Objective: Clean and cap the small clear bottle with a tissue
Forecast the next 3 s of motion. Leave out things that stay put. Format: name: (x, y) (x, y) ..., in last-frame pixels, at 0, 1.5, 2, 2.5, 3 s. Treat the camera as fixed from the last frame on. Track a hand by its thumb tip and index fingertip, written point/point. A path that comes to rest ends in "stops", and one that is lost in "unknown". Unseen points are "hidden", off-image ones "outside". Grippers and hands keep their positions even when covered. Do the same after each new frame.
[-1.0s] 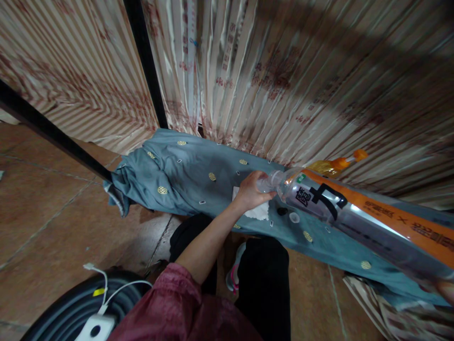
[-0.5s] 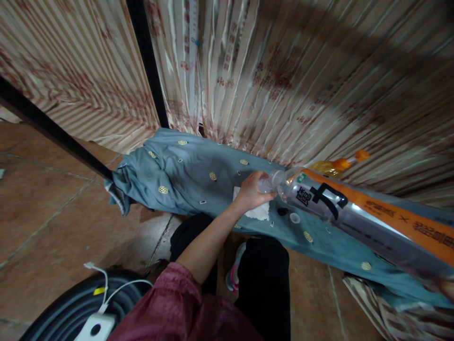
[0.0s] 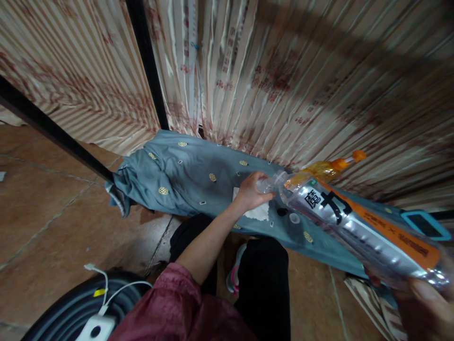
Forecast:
large clear bottle with orange label: (358, 227) (262, 217) (227, 211) (218, 192) (225, 179)
black bottle cap: (282, 212) (282, 212) (282, 212) (282, 212) (286, 223)
left hand: (271, 196)/(268, 181) (236, 198)/(232, 178) (241, 229)/(225, 210) (228, 209)/(213, 186) (229, 198)/(216, 176)
right hand: (406, 275)/(414, 244) (278, 239)/(256, 235) (239, 235)/(232, 234) (276, 210)/(282, 204) (277, 223)/(282, 218)

